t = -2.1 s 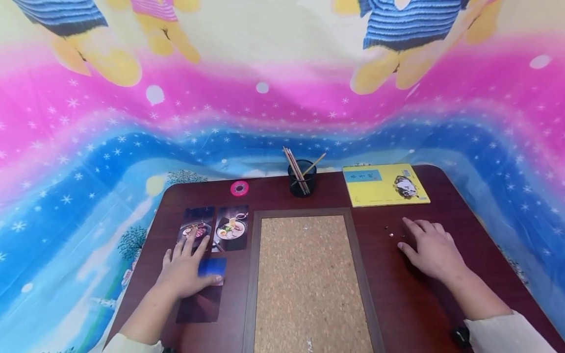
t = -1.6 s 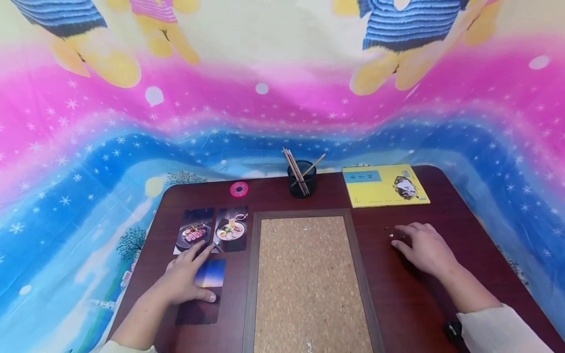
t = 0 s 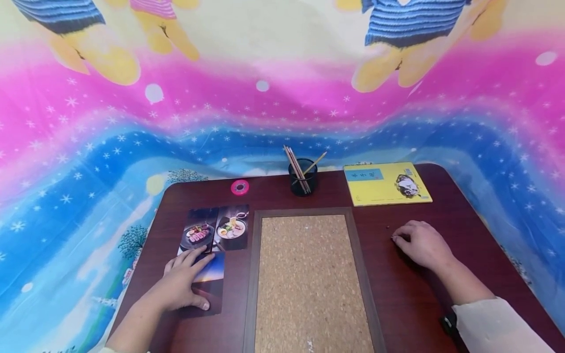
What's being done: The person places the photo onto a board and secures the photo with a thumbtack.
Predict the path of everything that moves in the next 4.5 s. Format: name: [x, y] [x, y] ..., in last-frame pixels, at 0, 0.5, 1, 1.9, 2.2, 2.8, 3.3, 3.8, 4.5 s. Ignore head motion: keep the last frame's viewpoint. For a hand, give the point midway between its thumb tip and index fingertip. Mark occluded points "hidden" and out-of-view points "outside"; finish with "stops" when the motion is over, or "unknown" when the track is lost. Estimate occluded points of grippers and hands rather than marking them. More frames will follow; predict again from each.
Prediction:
sunset road photo: [203, 282] [203, 285] [204, 285] [215, 279] [225, 268] [243, 252] [269, 245] [278, 243] [282, 244]
small metal thumbtack: [394, 236] [397, 236] [395, 239] [392, 243] [391, 244] [385, 243] [378, 242] [370, 242] [349, 237]
left hand: [215, 279] [211, 291] [210, 290] [218, 277] [229, 267] [249, 253] [274, 246] [285, 245] [288, 248]
right hand: [400, 240] [404, 239] [401, 241] [399, 244] [398, 245] [390, 245] [383, 245] [374, 245] [353, 240]

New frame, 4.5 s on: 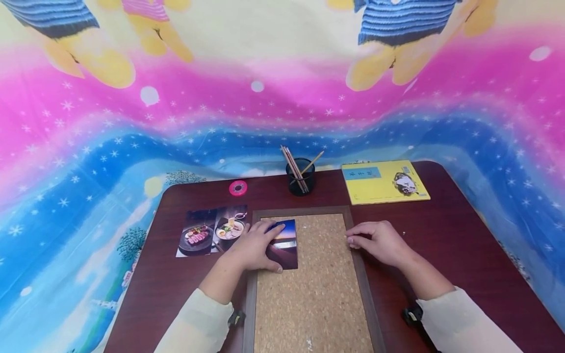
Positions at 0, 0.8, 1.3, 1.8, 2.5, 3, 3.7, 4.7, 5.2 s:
small metal thumbtack: [347, 235] [311, 225] [291, 221] [279, 221] stops
right hand: [351, 239] [314, 228] [294, 223] [283, 223] stops

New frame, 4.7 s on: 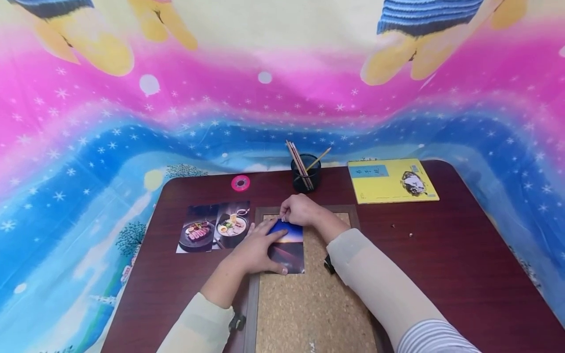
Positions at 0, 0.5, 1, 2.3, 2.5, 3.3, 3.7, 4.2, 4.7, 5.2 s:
right hand: [285, 219] [284, 220] [285, 220] [314, 219] [329, 223] [381, 234] [394, 236] [408, 237] [419, 239] [425, 238]

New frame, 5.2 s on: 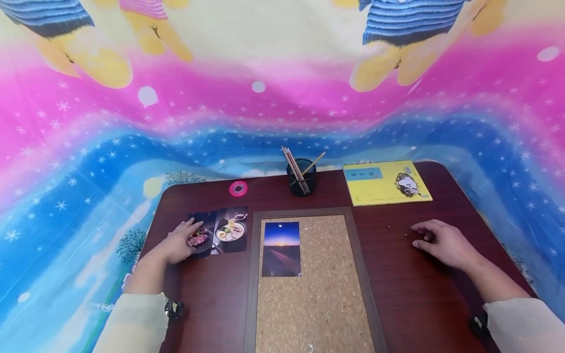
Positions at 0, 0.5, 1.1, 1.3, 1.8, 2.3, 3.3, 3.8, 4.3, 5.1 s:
steak dish photo: [199, 235] [196, 238] [197, 243] [197, 243] [198, 242] [194, 242] [209, 235] [230, 233] [246, 237] [271, 239]
small metal thumbtack: [406, 234] [406, 234] [405, 234] [403, 234] [403, 234] [401, 235] [398, 232] [391, 230] [382, 233] [362, 235]
left hand: [201, 236] [199, 240] [200, 245] [201, 246] [200, 245] [197, 243] [212, 235] [233, 233] [250, 236] [275, 241]
right hand: [418, 238] [415, 236] [410, 237] [409, 237] [409, 238] [408, 237] [404, 234] [396, 233] [387, 235] [368, 237]

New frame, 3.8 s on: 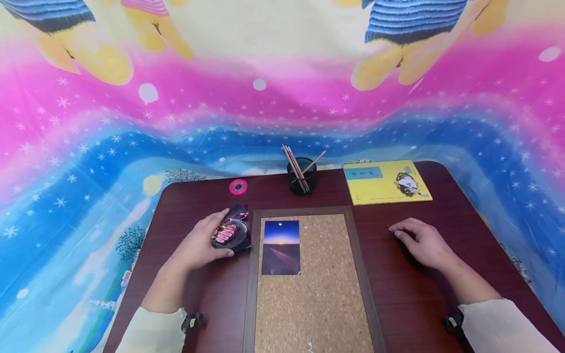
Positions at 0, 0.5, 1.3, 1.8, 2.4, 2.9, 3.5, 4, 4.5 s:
steak dish photo: [230, 231] [246, 235] [271, 238] [282, 240] [306, 241] [321, 243] [326, 243] stops
small metal thumbtack: [391, 229] [381, 232] [362, 234] [351, 236] [346, 233] [348, 224] [340, 218] [327, 215] [320, 216]
left hand: [233, 231] [250, 234] [275, 239] [288, 241] [311, 243] [326, 245] [332, 248] stops
right hand: [396, 232] [387, 234] [368, 236] [357, 239] [350, 235] [352, 226] [345, 220] [331, 217] [324, 218]

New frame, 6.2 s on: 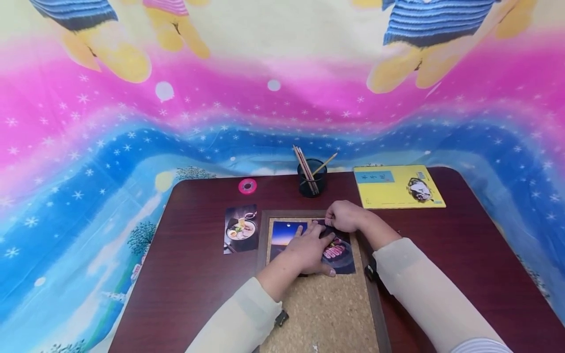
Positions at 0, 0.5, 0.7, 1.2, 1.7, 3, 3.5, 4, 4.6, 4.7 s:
right hand: [331, 225] [331, 222] [331, 221] [331, 221] [331, 221] [331, 222] [338, 221] [347, 222] [370, 229] [375, 230]

